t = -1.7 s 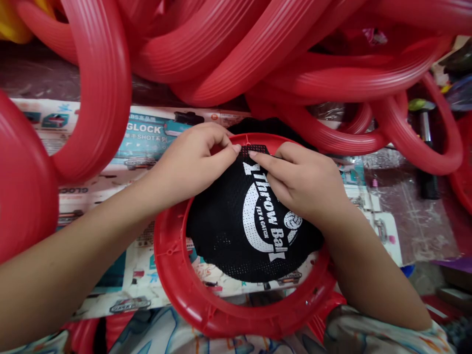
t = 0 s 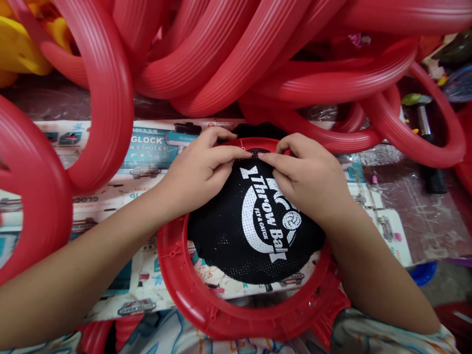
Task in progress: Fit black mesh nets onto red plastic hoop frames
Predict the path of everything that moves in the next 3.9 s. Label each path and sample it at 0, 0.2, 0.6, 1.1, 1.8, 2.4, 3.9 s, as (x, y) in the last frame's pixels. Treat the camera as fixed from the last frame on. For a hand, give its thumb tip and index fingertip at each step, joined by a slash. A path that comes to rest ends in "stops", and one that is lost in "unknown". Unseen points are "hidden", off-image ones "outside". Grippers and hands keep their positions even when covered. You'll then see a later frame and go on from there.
red plastic hoop frame: (249, 239) (248, 239) (249, 240) (248, 240) (247, 243) (246, 251) (250, 250)
left hand: (230, 157)/(250, 154) (231, 157)/(251, 152) (229, 159)/(252, 155) (230, 158)/(253, 152) (233, 156)/(240, 126) (270, 154)/(264, 156) (270, 160)/(258, 166)
right hand: (273, 159)/(258, 156) (273, 159)/(258, 155) (273, 163)/(258, 158) (271, 160)/(257, 152) (284, 155)/(277, 145) (287, 160)/(279, 160) (285, 165)/(272, 167)

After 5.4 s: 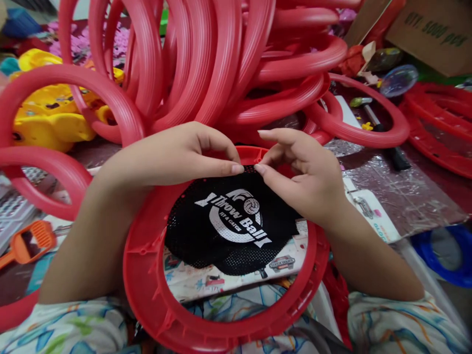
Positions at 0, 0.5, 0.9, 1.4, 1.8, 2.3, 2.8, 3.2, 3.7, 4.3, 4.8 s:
red plastic hoop frame: (226, 250) (224, 252) (223, 254) (216, 257) (218, 240) (212, 244) (214, 242) (221, 242) (224, 242) (223, 240) (215, 215)
black Throw Ball mesh net: (232, 220) (231, 221) (231, 223) (227, 224) (224, 219) (214, 225) (214, 226) (219, 225) (223, 224) (223, 223) (213, 206)
left hand: (245, 170)/(239, 175) (245, 166)/(235, 174) (248, 169)/(248, 168) (245, 169)/(248, 163) (239, 154)/(241, 124) (220, 164)/(226, 143) (233, 166)/(236, 170) (240, 168)/(231, 171) (242, 169)/(231, 174) (242, 166)/(230, 171) (215, 145)/(197, 151)
right hand: (260, 166)/(252, 133) (262, 167)/(251, 141) (261, 169)/(247, 151) (259, 168)/(249, 169) (270, 162)/(263, 161) (247, 183)/(256, 169) (248, 178)/(242, 174) (255, 171)/(257, 177) (258, 171)/(263, 178) (264, 170)/(264, 177) (271, 218)/(268, 202)

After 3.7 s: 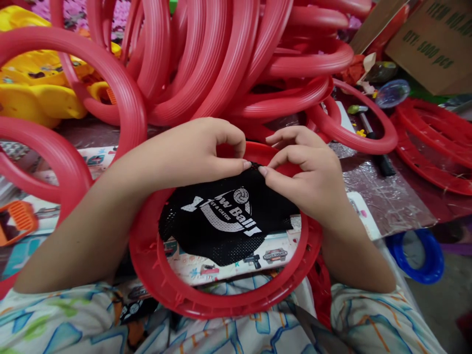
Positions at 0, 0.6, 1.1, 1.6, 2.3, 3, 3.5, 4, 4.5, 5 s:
red plastic hoop frame: (226, 231) (225, 230) (221, 204) (204, 232) (223, 226) (225, 229) (222, 226) (221, 227) (223, 230) (226, 228)
black Throw Ball mesh net: (225, 214) (225, 213) (219, 195) (197, 210) (210, 209) (218, 212) stops
left hand: (249, 162)/(236, 166) (249, 159)/(236, 163) (227, 134)/(206, 139) unknown
right hand: (262, 165)/(267, 172) (269, 164)/(269, 171) (278, 208)/(277, 193) (230, 198)/(233, 168) (234, 200)/(238, 173) (267, 185)/(257, 172) (272, 177)/(251, 165) (268, 175)/(247, 159) (269, 174)/(248, 152) (264, 173)/(245, 152)

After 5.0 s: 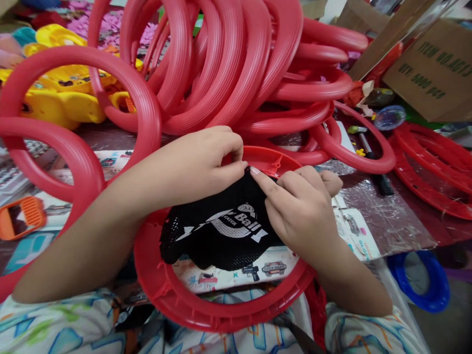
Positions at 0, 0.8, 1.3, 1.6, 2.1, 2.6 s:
left hand: (241, 163)/(232, 169) (243, 166)/(246, 168) (248, 171)/(267, 174) (250, 171)/(267, 170) (248, 172)/(268, 170) (249, 174)/(262, 173)
right hand: (267, 188)/(250, 167) (285, 176)/(270, 174) (289, 177)/(273, 175) (290, 176)/(272, 172) (293, 174)/(276, 168) (283, 177)/(270, 174)

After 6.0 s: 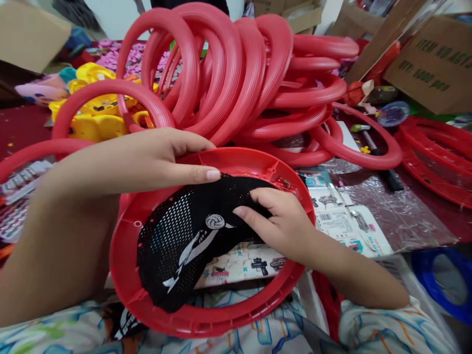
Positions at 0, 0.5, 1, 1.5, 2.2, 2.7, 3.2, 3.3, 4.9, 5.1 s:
red plastic hoop frame: (212, 241) (227, 230) (223, 229) (223, 229) (232, 226) (236, 228) (238, 225) (238, 225) (221, 235) (232, 235)
black Throw Ball mesh net: (201, 234) (221, 228) (218, 227) (219, 227) (228, 224) (231, 224) (233, 223) (234, 223) (217, 238) (226, 237)
left hand: (222, 169)/(215, 151) (243, 173)/(246, 172) (248, 171)/(241, 176) (250, 166)/(239, 174) (248, 162)/(241, 169) (246, 167)/(240, 174) (249, 170)/(239, 178) (250, 170)/(239, 178) unknown
right hand: (233, 205)/(250, 217) (270, 196)/(261, 184) (278, 192)/(261, 184) (278, 181)/(264, 170) (279, 180)/(263, 167) (280, 179)/(270, 161) (287, 175)/(284, 161) (287, 175)/(286, 161) (261, 203)/(257, 201) (255, 208)/(251, 207)

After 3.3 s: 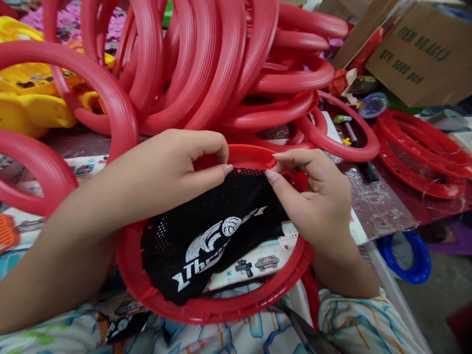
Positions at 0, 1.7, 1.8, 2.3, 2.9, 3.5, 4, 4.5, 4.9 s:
red plastic hoop frame: (216, 234) (196, 247) (208, 246) (224, 235) (218, 231) (213, 232) (219, 233) (216, 228) (218, 228)
black Throw Ball mesh net: (210, 232) (190, 251) (201, 250) (209, 237) (207, 238) (206, 238) (211, 236) (209, 233) (213, 232)
right hand: (272, 171)/(271, 156) (243, 205)/(239, 201) (237, 211)/(232, 209) (247, 204)/(241, 200) (258, 185)/(245, 172) (256, 179)/(241, 163) (255, 181)/(244, 164) (267, 174)/(260, 156) (271, 167)/(257, 168)

